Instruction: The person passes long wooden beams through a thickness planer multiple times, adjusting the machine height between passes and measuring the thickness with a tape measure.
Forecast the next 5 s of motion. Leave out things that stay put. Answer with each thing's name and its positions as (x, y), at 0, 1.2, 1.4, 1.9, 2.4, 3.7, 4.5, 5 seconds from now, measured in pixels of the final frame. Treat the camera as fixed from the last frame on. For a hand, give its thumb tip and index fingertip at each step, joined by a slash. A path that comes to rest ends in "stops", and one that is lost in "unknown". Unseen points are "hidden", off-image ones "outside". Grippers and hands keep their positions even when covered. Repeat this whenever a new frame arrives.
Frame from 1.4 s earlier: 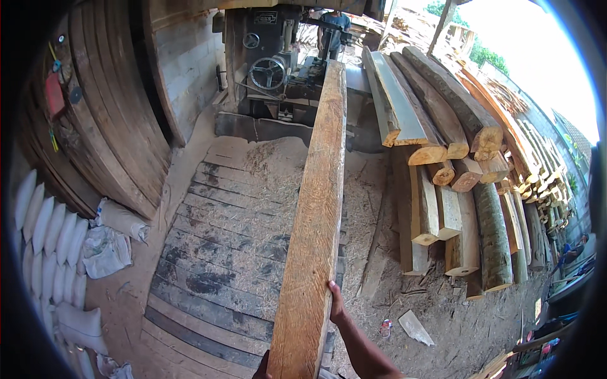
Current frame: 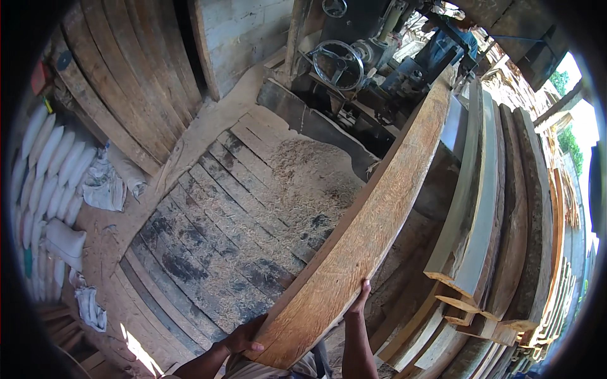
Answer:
long wooden beam: (379, 220) (432, 104) (439, 92) (438, 84) stops
thin sawn wooden slab: hidden hidden hidden hidden hidden (462, 129) (525, 220) (517, 168)
left hand: (264, 351)/(269, 318) (390, 161)/(384, 148) (397, 139)/(392, 129) (412, 105)/(403, 92) (381, 186)/(373, 182) (407, 159)/(399, 176) (501, 248)/(487, 246) (367, 70)/(362, 72)
right hand: (367, 282)/(352, 271) (426, 167)/(414, 169) (423, 175)/(416, 169) (429, 139)/(428, 142) (395, 183)/(392, 184) (412, 213)/(415, 215) (459, 347)/(462, 349) (486, 265)/(483, 266)

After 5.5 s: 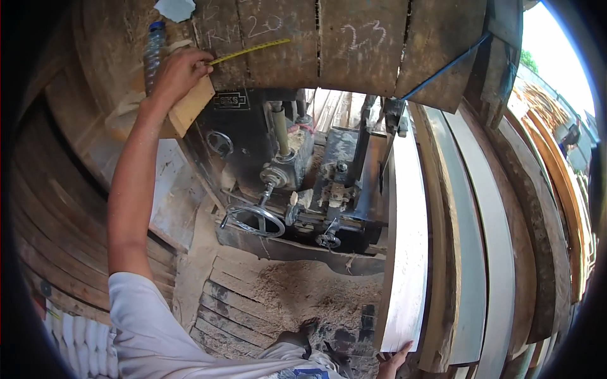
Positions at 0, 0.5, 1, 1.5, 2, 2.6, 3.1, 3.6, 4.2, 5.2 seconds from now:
long wooden beam: (408, 232) (416, 253) stops
yellow measuring tape strip: (247, 50) (357, 91) (522, 323) (455, 270) (460, 271) (446, 300) (478, 339) (492, 309) outside outside
left hand: (214, 61)/(211, 49) (532, 15)/(503, 7) (476, 343)/(479, 332) (396, 280)/(401, 281) (406, 284)/(408, 286) (385, 283)/(389, 283) (431, 298)/(432, 297) (445, 284)/(443, 283) (403, 377)/(400, 373) (417, 357)/(414, 353)
right hand: (413, 342)/(403, 344) (435, 354)/(439, 353) (462, 330)/(459, 328) (428, 265)/(430, 270) (440, 262)/(444, 265) (424, 282)/(425, 284) (514, 355)/(510, 351) (522, 318)/(515, 317) outside outside

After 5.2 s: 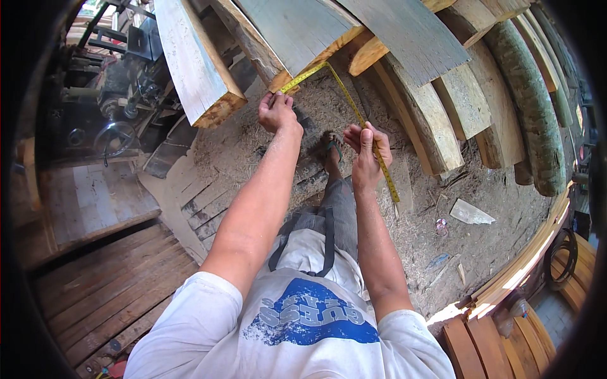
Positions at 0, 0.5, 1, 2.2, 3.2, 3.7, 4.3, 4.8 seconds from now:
yellow measuring tape strip: (351, 102) (350, 108) (236, 72) (189, 35) hidden hidden hidden hidden
left hand: (278, 92)/(272, 92) (283, 106)/(277, 106) (194, 131)/(196, 132) (240, 81)/(249, 82) (136, 162)/(142, 157) (126, 158)/(132, 157) (159, 89)/(154, 93) (155, 91)/(156, 93)
right hand: (367, 131)/(364, 124) (379, 145)/(374, 140) (212, 42)/(230, 48) (140, 28)/(158, 19) unknown

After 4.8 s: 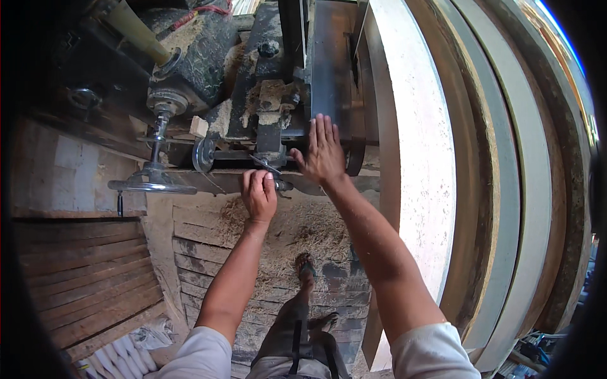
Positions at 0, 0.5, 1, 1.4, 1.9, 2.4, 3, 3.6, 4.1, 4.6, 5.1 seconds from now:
long wooden beam: (419, 161) (419, 161) (419, 161) (419, 161) (418, 204) (398, 262) outside outside outside outside outside
saw fence with small adjusting handwheel: (272, 182) (278, 189) (279, 183) (282, 182) (286, 186) stops
left hand: (269, 174)/(265, 175) (250, 188)/(258, 191) (260, 173)/(263, 177) (267, 160)/(262, 163) (326, 238)/(318, 235) (341, 321)/(364, 307) outside outside outside outside outside
right hand: (300, 145)/(313, 124) (303, 179)/(293, 180) (274, 186)/(296, 183) (275, 186)/(300, 181) (417, 311)/(428, 296) (399, 335)/(382, 313) outside outside outside outside outside/(353, 372)

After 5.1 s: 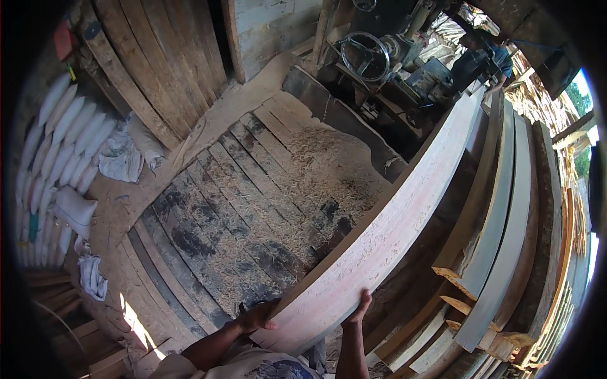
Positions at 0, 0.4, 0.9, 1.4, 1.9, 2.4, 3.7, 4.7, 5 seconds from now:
long wooden beam: (398, 223) (450, 140) (474, 87) (479, 76) (497, 62) (497, 62) (497, 62) (427, 60) (414, 57)
narrow sawn wooden beam: hidden hidden hidden hidden hidden (487, 98) (472, 157) (468, 136) (468, 136)
left hand: (276, 328)/(283, 300) (343, 264)/(342, 239) (412, 175)/(402, 170) (428, 93)/(418, 93) (405, 84)/(405, 77) (390, 88)/(386, 83) (404, 79)/(392, 73) (383, 117)/(375, 116) (336, 157)/(333, 141)
right hand: (368, 290)/(354, 278) (416, 226)/(399, 223) (435, 206)/(422, 204) (469, 154)/(462, 151) (464, 164)/(456, 165) (457, 194)/(458, 200) (429, 244)/(448, 250) (451, 160)/(451, 161) outside

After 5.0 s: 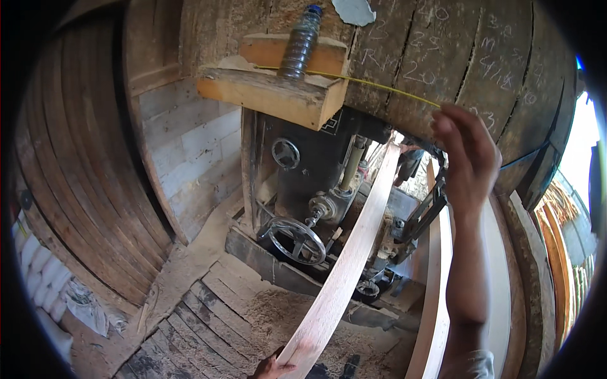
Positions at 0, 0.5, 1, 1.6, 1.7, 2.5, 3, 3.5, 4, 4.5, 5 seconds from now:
long wooden beam: (360, 246) (356, 270) (341, 289) (341, 289) (341, 289) (338, 287) (343, 287) (343, 288) (343, 288) (343, 288) (364, 251)
yellow measuring tape strip: (356, 81) (369, 264) (365, 325) (365, 318) (365, 318) (367, 307) (359, 314) (360, 319) (371, 297) (377, 293) (415, 167)
left hand: (293, 367)/(287, 349) (315, 340)/(305, 325) (306, 290)/(306, 290) (315, 297)/(312, 295) (315, 297)/(311, 295) (324, 310)/(310, 301) (326, 295)/(320, 291) (329, 297)/(325, 294) (340, 279)/(336, 275) (347, 275)/(342, 270) (274, 360)/(270, 343)
right hand: (439, 124)/(437, 114) (450, 113)/(448, 109) (401, 346)/(401, 337) (388, 331)/(387, 324) (388, 331)/(387, 325) (401, 331)/(401, 325) (398, 339)/(399, 332) (396, 345)/(397, 340) (403, 324)/(404, 320) (408, 317)/(408, 314) (450, 247)/(454, 238)

